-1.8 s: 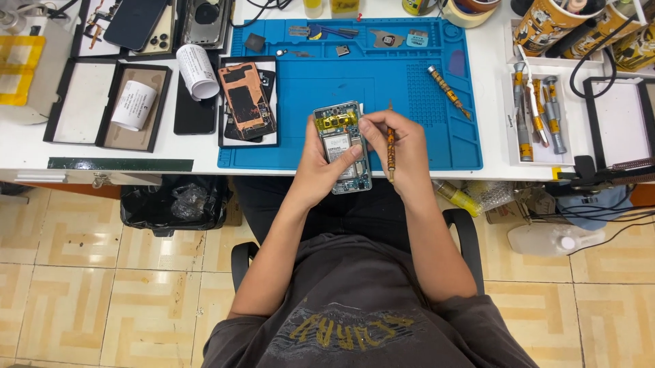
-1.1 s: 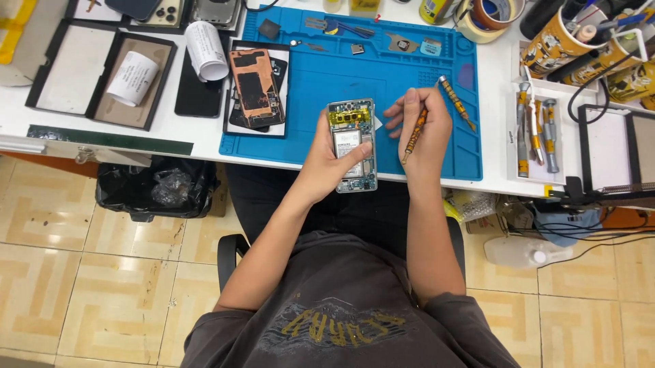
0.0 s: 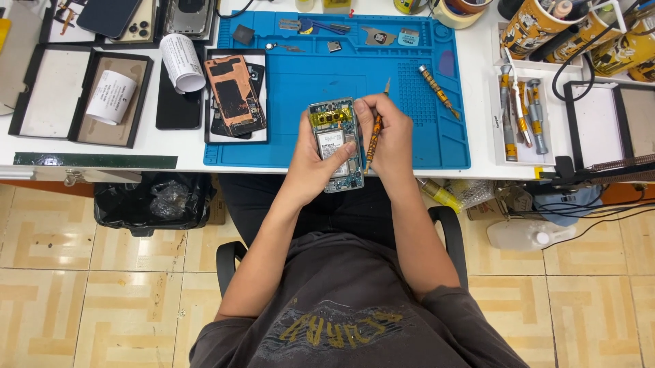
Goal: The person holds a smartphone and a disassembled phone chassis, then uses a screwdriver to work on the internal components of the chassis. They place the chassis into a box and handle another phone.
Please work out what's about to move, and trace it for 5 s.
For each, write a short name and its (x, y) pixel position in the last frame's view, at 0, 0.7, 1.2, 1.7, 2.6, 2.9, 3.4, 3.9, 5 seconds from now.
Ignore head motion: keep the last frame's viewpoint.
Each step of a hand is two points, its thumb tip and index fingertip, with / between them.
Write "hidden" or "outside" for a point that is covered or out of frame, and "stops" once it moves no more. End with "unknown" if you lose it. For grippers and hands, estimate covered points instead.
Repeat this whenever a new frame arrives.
disassembled phone chassis: (337, 144) (336, 143) (325, 139) (249, 105) (242, 99) (245, 95) (249, 112) (138, 194) (132, 192)
orange-patterned precision blade tool: (376, 133) (378, 246) (406, 159) (380, 148) (389, 156) (387, 159) (408, 156) (282, 154) (175, 94)
black tray with phone parts: (236, 97) (236, 97) (236, 97) (237, 98) (237, 100) (240, 96) (246, 112) (136, 192) (128, 190)
black smartphone: (179, 99) (179, 99) (179, 99) (179, 99) (179, 99) (179, 99) (179, 99) (179, 99) (165, 90)
left hand: (359, 145)/(320, 99) (353, 145)/(320, 104) (339, 143)/(316, 103) (270, 112)/(211, 55) (281, 107)/(217, 71) (273, 106)/(210, 65) (271, 137)/(200, 81) (168, 207)/(55, 179) (161, 203)/(35, 185)
right hand: (359, 99)/(355, 115) (340, 227)/(330, 227) (379, 144)/(383, 137) (359, 140)/(364, 140) (378, 133)/(372, 115) (374, 137)/(371, 120) (393, 127)/(395, 105) (258, 142)/(237, 119) (146, 99)/(178, 80)

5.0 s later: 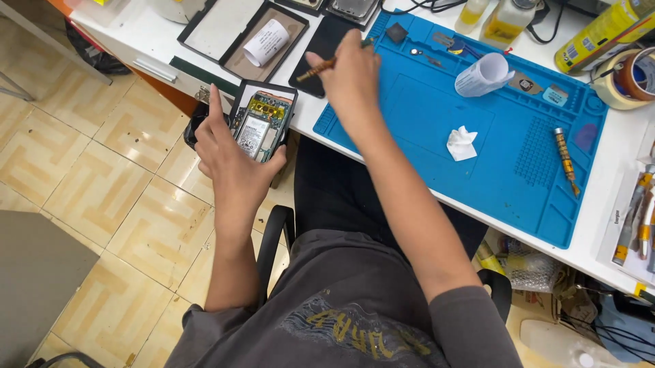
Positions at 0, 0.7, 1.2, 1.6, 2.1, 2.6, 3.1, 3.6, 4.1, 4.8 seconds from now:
disassembled phone chassis: (259, 128) (261, 129) (319, 74) (330, 55) (328, 62) (328, 62) (328, 62) (328, 62) (328, 62) (273, 49)
orange-patterned precision blade tool: (334, 61) (320, 44) (528, 52) (514, 76) (480, 83) (485, 85) (485, 87) (515, 91) (548, 103) (535, 96)
black tray with phone parts: (259, 125) (261, 125) (317, 72) (329, 54) (324, 61) (324, 61) (324, 61) (324, 61) (324, 61) (273, 46)
rolled paper slip: (266, 43) (266, 43) (266, 43) (266, 43) (265, 30) (324, 40) (331, 40) (331, 40) (331, 40) (263, 27)
black smartphone: (321, 55) (327, 33) (468, 40) (447, 43) (427, 57) (434, 59) (432, 58) (459, 57) (494, 63) (481, 61)
black tray with brown lining: (264, 43) (264, 43) (264, 43) (264, 43) (264, 43) (264, 43) (266, 52) (276, 48) (405, 110) (405, 110)
left hand: (284, 147)/(215, 90) (282, 150)/(213, 89) (331, 100)/(292, 24) (343, 72)/(316, 25) (275, 39)/(259, 24) (309, 38)/(291, 30) (274, 91)/(268, 82) (282, 111)/(286, 110) (382, 125)/(364, 93) (283, 78)/(228, 34)
right hand: (310, 56)/(342, 51) (307, 52)/(342, 32) (517, 26)/outside (492, 41)/(435, 13) (453, 43)/(432, 24) (460, 43)/(442, 23) (459, 46)/(439, 26) (498, 45)/(477, 22) (539, 50)/(522, 23) (521, 47)/(503, 25)

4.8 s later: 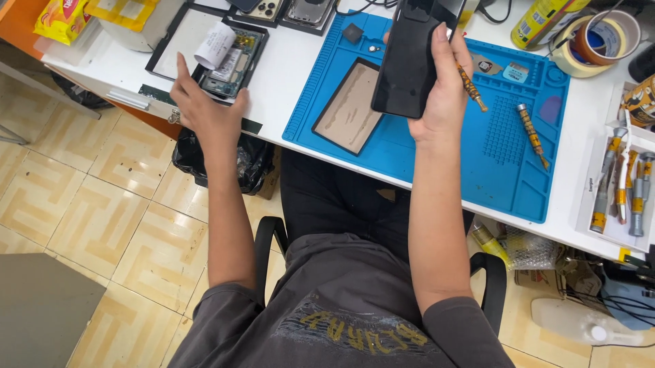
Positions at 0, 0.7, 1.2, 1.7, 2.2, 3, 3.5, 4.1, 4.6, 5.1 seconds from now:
orange-patterned precision blade tool: (466, 79) (443, 79) (449, 76) (440, 75) (405, 85) outside (649, 190) (638, 195) stops
black smartphone: (416, 51) (400, 52) (405, 49) (396, 51) (363, 56) (379, 83) (369, 86) (372, 90) (375, 94) (379, 96)
black tray with brown lining: (352, 106) (352, 106) (332, 106) (286, 67) stops
left hand: (242, 92)/(178, 57) (352, 114)/(321, 67) (346, 138)/(306, 78) (311, 80)/(285, 53) (370, 67)/(368, 47) (361, 67)/(401, 61) (346, 70)/(395, 66) (349, 69)/(396, 85) (352, 70)/(402, 87) (358, 71)/(402, 86)
right hand: (440, 34)/(425, 14) (423, 37)/(413, 20) (431, 36)/(424, 18) (420, 35)/(408, 17) (384, 44)/(364, 37) outside (621, 143)/(627, 107) (409, 119)/(405, 95) (397, 134)/(402, 99) (398, 131)/(403, 98)

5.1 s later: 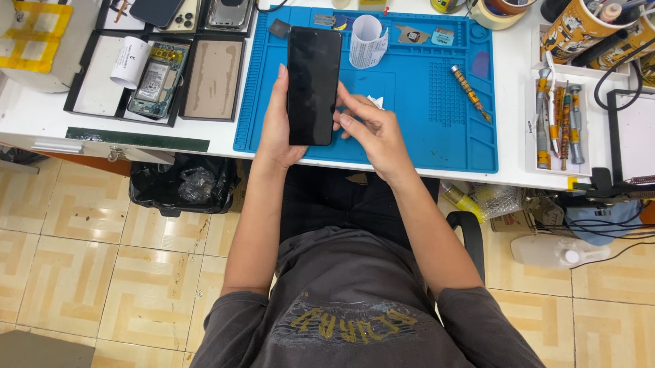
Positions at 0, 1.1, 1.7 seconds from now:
left hand: (283, 66)/(333, 71) (281, 71)/(322, 65) (281, 71)/(317, 64)

